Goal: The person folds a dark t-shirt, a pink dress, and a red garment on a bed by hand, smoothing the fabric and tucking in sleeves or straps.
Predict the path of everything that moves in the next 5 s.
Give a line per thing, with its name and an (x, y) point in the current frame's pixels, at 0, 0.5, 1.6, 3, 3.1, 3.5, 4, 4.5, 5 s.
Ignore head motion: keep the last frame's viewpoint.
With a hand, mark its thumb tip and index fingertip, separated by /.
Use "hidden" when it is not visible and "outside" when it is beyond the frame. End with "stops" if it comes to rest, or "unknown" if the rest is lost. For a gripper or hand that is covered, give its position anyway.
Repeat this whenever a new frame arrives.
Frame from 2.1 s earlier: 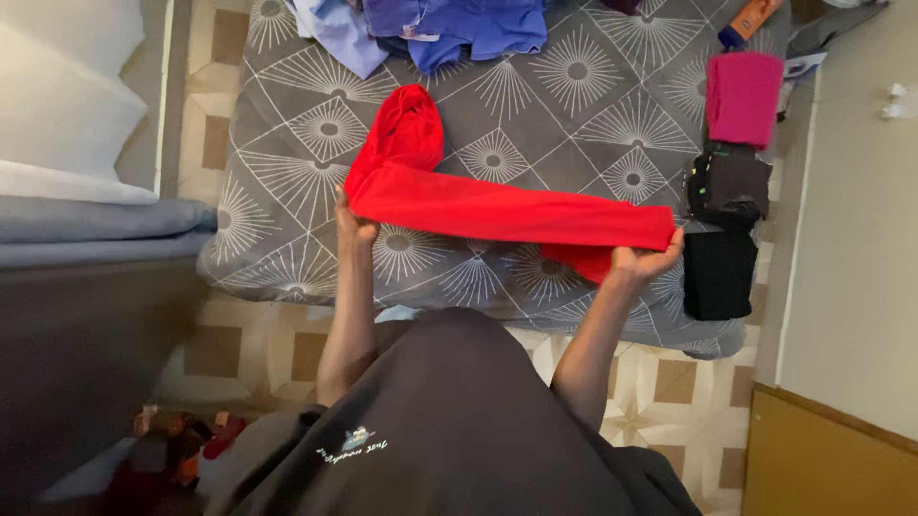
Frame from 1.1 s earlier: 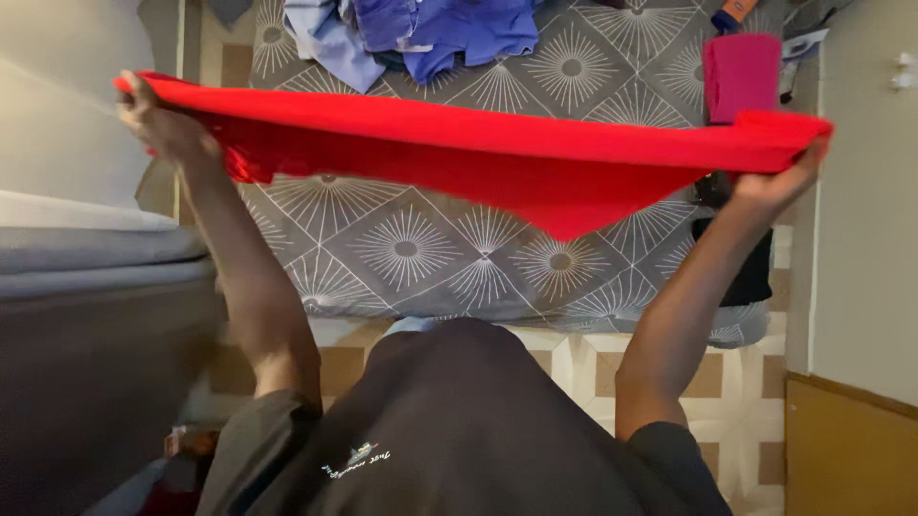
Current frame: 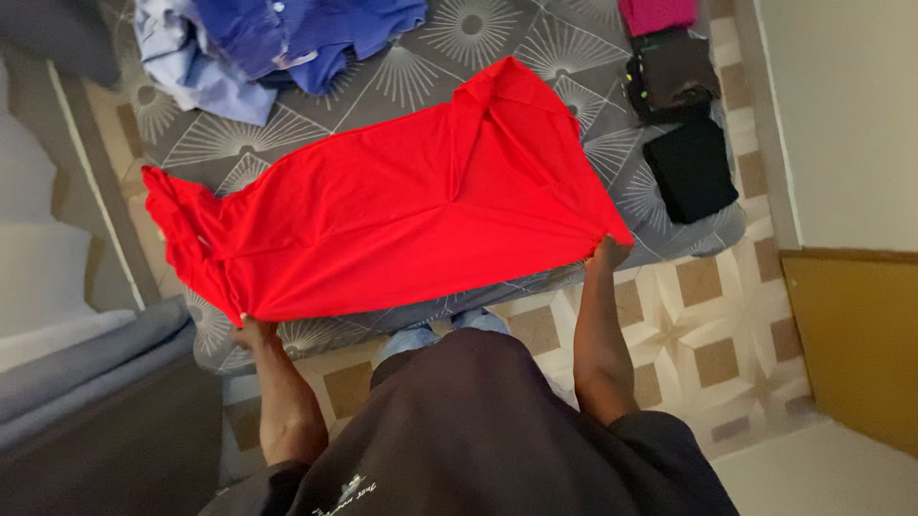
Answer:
red garment: (394, 218) (386, 232) (411, 214) (397, 215) (394, 213) (385, 191) (383, 180) (391, 191) (398, 201)
left hand: (239, 304)/(238, 307) (263, 313)/(251, 325) (453, 112)/(461, 101) (432, 188)/(420, 172) (432, 180)/(418, 159) (426, 143)/(417, 130) (429, 132)/(426, 124) (440, 146)/(430, 126) (496, 194)/(497, 179)
right hand: (609, 229)/(623, 226) (601, 251)/(604, 249) (512, 241)/(567, 218) (526, 149)/(536, 150) (530, 144)/(534, 150) (572, 127)/(580, 135) (564, 122)/(566, 122) (554, 148)/(559, 148) (544, 169)/(550, 172)

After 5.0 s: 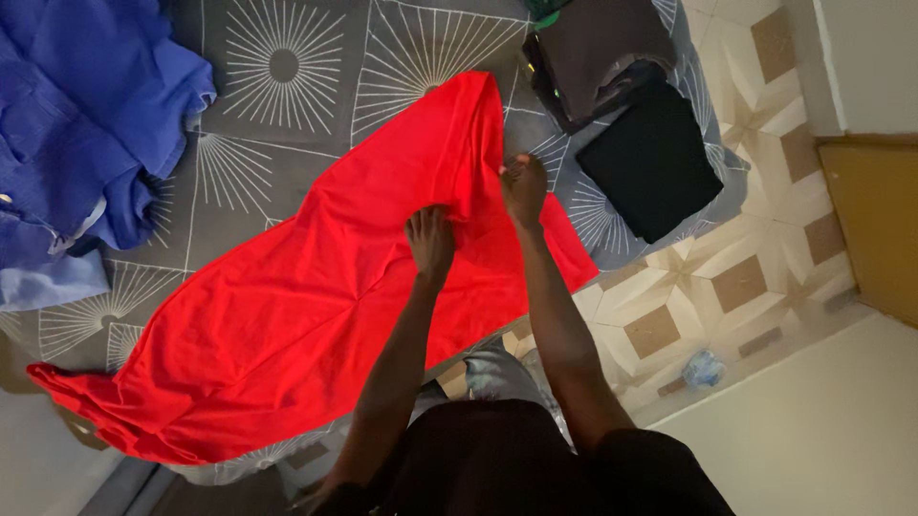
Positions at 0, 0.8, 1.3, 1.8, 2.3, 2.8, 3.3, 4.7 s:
red garment: (333, 301) (331, 311) (330, 314) (327, 322) (327, 330) (326, 335) (328, 328) (340, 295)
left hand: (448, 226)/(442, 208) (465, 227)/(450, 196) (482, 237)/(485, 207) (477, 242)/(475, 205) (480, 245)/(479, 225) (477, 242)/(476, 232) (474, 245)/(472, 231) (408, 302)/(387, 277)
right hand: (500, 166)/(510, 160) (515, 187)/(528, 177) (533, 192)/(545, 191) (524, 264)/(533, 255) (512, 257)/(518, 247) (549, 248)/(552, 249) (554, 253)/(567, 252) (523, 149)/(522, 163)

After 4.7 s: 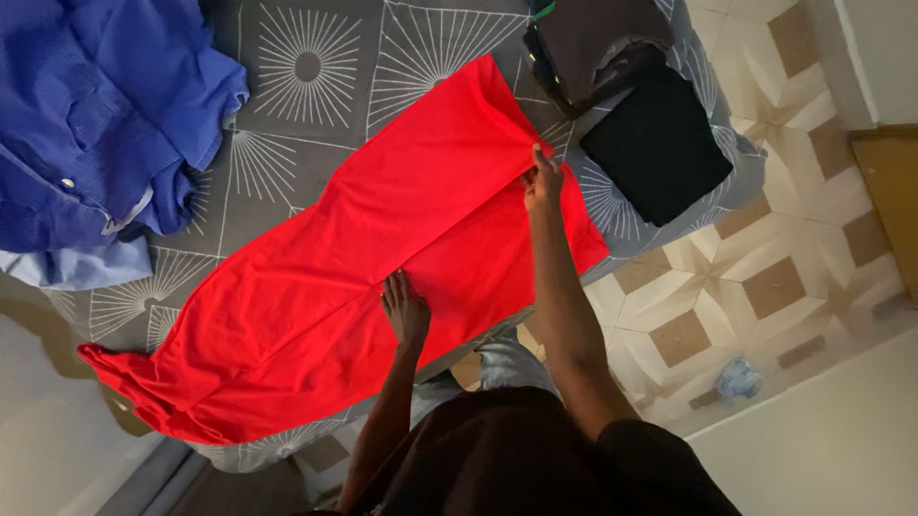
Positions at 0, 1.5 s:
red garment: (351, 282) (343, 235)
left hand: (417, 293)/(398, 267) (398, 240)/(365, 218)
right hand: (535, 144)/(534, 159) (522, 8)/(529, 12)

